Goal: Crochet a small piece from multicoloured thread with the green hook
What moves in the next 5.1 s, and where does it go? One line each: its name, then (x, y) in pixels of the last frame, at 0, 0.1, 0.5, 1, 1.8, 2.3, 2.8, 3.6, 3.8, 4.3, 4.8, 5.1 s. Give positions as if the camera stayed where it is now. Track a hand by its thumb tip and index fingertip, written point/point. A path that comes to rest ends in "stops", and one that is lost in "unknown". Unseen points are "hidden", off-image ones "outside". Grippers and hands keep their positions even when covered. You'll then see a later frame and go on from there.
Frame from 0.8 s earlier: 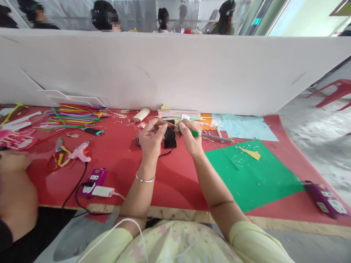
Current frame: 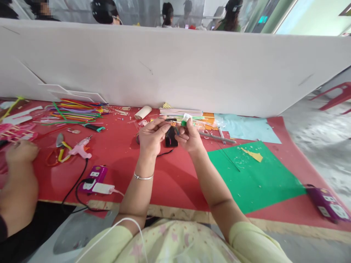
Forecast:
green crochet hook: (184, 123) (184, 123) (186, 124) (188, 122) (193, 121) (190, 132) (187, 138) (191, 135) (191, 135) (192, 134) (188, 130) (190, 129)
left hand: (171, 124)/(166, 117) (172, 125)/(167, 118) (172, 128)/(169, 120) (172, 128)/(170, 121) (169, 127)/(168, 119) (166, 124)/(164, 119) (164, 124)/(162, 119) (164, 124)/(161, 118) (164, 123)/(162, 119) (165, 123)/(162, 119) (167, 127)/(166, 119) (168, 132)/(169, 123)
right hand: (190, 113)/(179, 126) (191, 112)/(179, 126) (194, 110)/(183, 128) (196, 113)/(190, 130) (192, 116)/(187, 130) (181, 132)/(177, 128) (174, 134)/(173, 128) (181, 127)/(175, 134) (180, 127)/(175, 133) (181, 127)/(175, 132) (184, 123)/(176, 130) (187, 126)/(184, 135)

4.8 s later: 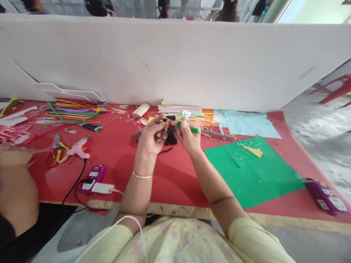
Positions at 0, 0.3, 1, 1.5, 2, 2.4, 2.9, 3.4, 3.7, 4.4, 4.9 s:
green crochet hook: (187, 127) (188, 126) (193, 127) (191, 130) (182, 141) (184, 133) (186, 132) (187, 130) (184, 128) (189, 126) (191, 127)
left hand: (165, 124)/(164, 117) (166, 129)/(167, 121) (167, 128)/(167, 120) (164, 125)/(163, 118) (159, 121)/(156, 115) (159, 121)/(155, 114) (160, 122)/(155, 115) (161, 122)/(157, 115) (164, 123)/(160, 115) (165, 128)/(165, 119) (164, 127)/(165, 119)
right hand: (182, 121)/(174, 128) (185, 123)/(183, 133) (181, 126)/(178, 128) (177, 128)/(175, 127) (169, 133)/(167, 126) (171, 128)/(168, 123) (173, 127)/(169, 123) (177, 124)/(171, 126) (178, 124)/(172, 120) (180, 123)/(176, 129) (179, 123)/(177, 130)

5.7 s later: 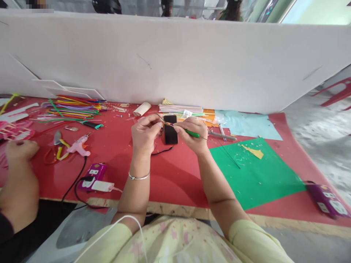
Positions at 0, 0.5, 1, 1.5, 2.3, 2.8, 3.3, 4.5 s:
green crochet hook: (189, 132) (186, 131) (187, 128) (186, 123) (187, 127) (187, 126) (187, 127) (189, 120)
small multicoloured thread crochet piece: (166, 123) (164, 121) (165, 120) (167, 121) (170, 121) (171, 121) (173, 124) (177, 129)
left hand: (163, 123)/(162, 115) (160, 120)/(158, 116) (163, 122)/(159, 115) (167, 123)/(161, 117) (169, 124)/(164, 112) (172, 124)/(164, 109) (174, 126)/(169, 108) (176, 132)/(177, 122)
right hand: (175, 129)/(172, 127) (173, 127)/(170, 124) (175, 126)/(172, 122) (181, 123)/(175, 119) (178, 123)/(174, 118) (177, 122)/(173, 120) (178, 125)/(175, 120) (197, 109)/(185, 121)

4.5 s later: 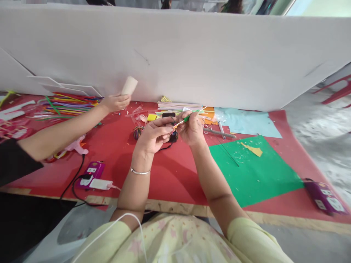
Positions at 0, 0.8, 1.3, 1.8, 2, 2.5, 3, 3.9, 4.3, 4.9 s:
green crochet hook: (188, 118) (190, 118) (189, 118) (190, 118) (190, 117) (192, 116) (193, 116) (196, 117) (197, 117) (199, 118)
right hand: (195, 106)/(183, 118) (199, 108)/(185, 119) (198, 108)/(185, 119) (199, 106)/(185, 118) (200, 105)/(186, 117) (198, 107)/(185, 118) (197, 108)/(185, 117) (194, 114)/(184, 120) (195, 115)/(185, 121) (196, 118)/(184, 121)

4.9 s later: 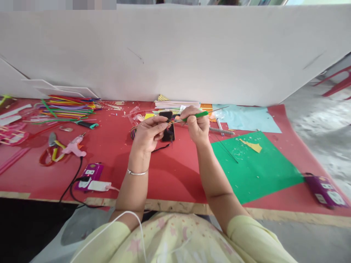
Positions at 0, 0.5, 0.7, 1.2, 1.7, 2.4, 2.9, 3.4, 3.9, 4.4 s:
right hand: (190, 116)/(180, 120) (189, 119)/(180, 119) (189, 116)/(181, 117) (190, 115)/(182, 118) (183, 117)/(178, 119) stops

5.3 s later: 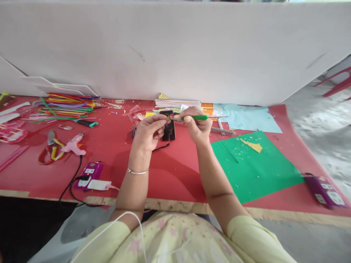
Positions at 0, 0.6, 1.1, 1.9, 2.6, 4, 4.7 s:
green crochet hook: (194, 118) (193, 118) (192, 116) (193, 115) (193, 116) (186, 122) (187, 121)
small multicoloured thread crochet piece: (169, 119) (168, 119) (168, 119) (167, 119) (167, 119) (164, 116) (163, 115)
left hand: (168, 122)/(166, 118) (168, 123)/(165, 117) (168, 122)/(165, 116) (167, 121)/(166, 116) (166, 118)/(165, 119) (162, 115)/(160, 114) (161, 114)/(161, 115)
right hand: (184, 117)/(179, 117) (184, 118)/(179, 117) (187, 116)/(181, 114) (189, 113)/(182, 113) (188, 114)/(181, 116) (174, 120)/(171, 120) (175, 119)/(173, 118)

